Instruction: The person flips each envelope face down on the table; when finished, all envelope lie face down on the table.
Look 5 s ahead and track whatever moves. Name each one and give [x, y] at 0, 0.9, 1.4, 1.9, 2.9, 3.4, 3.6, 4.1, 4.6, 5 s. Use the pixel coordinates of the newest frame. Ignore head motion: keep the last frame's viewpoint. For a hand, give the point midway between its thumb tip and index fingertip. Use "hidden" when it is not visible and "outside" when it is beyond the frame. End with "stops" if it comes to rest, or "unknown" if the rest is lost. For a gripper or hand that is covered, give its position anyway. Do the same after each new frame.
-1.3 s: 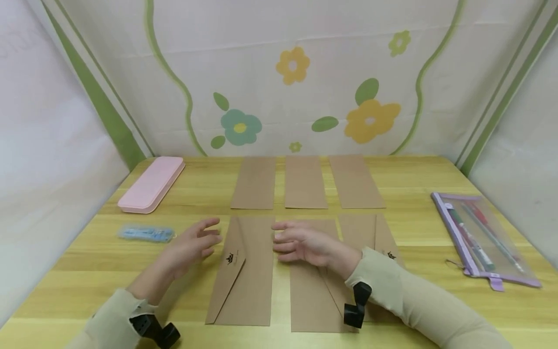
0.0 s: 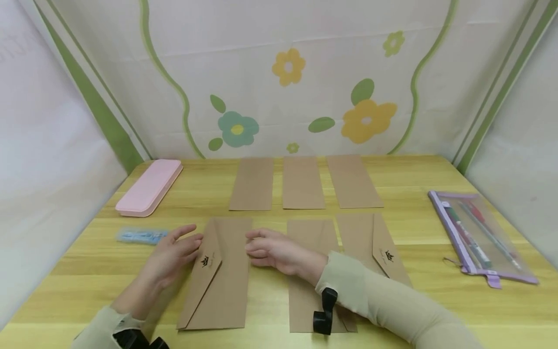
brown kraft envelope: [220, 270] [195, 261] [199, 254] [210, 252] [207, 252] [214, 245] [215, 245] [222, 249] [231, 221] [238, 219]
left hand: [194, 234] [175, 225] [192, 210] [210, 209] [202, 211] [201, 213] [200, 212] [205, 208] [189, 213] [204, 218]
right hand: [245, 244] [220, 248] [220, 243] [226, 240] [189, 242] [196, 249] [200, 252] [223, 246] [252, 222] [259, 227]

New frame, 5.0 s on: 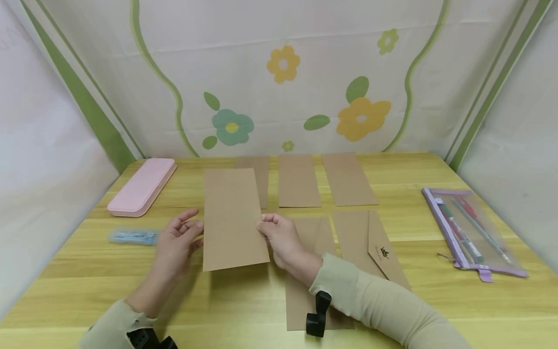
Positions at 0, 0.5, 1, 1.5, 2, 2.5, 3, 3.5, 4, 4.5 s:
brown kraft envelope: [234, 218] [232, 230] [237, 253] [237, 259] stops
brown kraft envelope: [314, 270] [314, 270] [314, 270] [314, 270] [314, 270] [314, 270] [314, 270] [314, 270] [314, 270] [303, 260]
left hand: [200, 218] [203, 220] [210, 244] [212, 254] [215, 256] [220, 234] [267, 225] [284, 235] [286, 237] [278, 226]
right hand: [255, 226] [257, 226] [261, 247] [260, 255] [260, 258] [268, 242] [309, 225] [333, 232] [333, 235] [323, 235]

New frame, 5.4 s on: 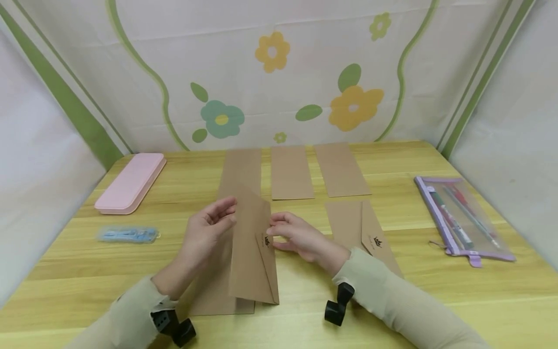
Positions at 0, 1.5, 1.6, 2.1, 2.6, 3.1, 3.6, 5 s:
brown kraft envelope: [254, 248] [269, 235] [270, 235] [279, 226] [289, 204] [290, 212] [296, 242] [296, 254]
left hand: [234, 210] [258, 198] [257, 198] [257, 197] [251, 206] [256, 212] [268, 238] [275, 245]
right hand: [268, 226] [259, 238] [261, 238] [287, 225] [310, 211] [314, 210] [315, 238] [316, 240]

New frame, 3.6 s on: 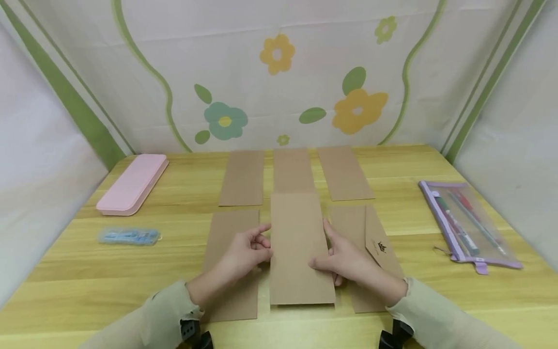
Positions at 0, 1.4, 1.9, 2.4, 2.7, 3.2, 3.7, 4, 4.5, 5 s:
brown kraft envelope: [299, 246] [300, 259] stops
brown kraft envelope: [368, 256] [368, 256] [368, 256] [368, 256] [368, 256] [370, 255] [361, 253] [344, 254] [333, 251] [337, 245]
left hand: [271, 241] [278, 248] [313, 226] [338, 234] [344, 235] [342, 231] [332, 229] [316, 229] [304, 222] [320, 213]
right hand: [319, 242] [320, 244] [354, 208] [384, 217] [388, 220] [390, 223] [381, 223] [367, 224] [351, 225] [348, 224]

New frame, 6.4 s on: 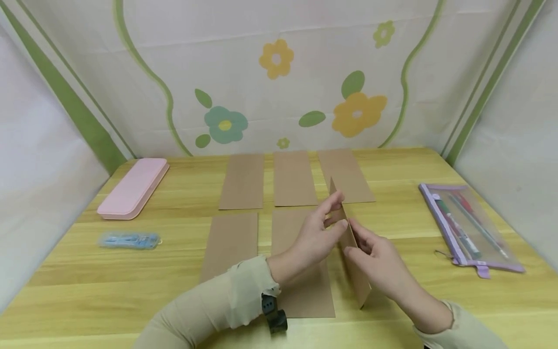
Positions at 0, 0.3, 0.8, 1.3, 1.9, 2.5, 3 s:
brown kraft envelope: [351, 244] [356, 241] [359, 226] [366, 220] [372, 233] [376, 256] [373, 257]
left hand: [346, 207] [346, 211] [329, 214] [332, 218] [338, 225] [344, 243] [349, 255]
right hand: [349, 232] [356, 233] [372, 221] [387, 217] [389, 213] [391, 240] [390, 241]

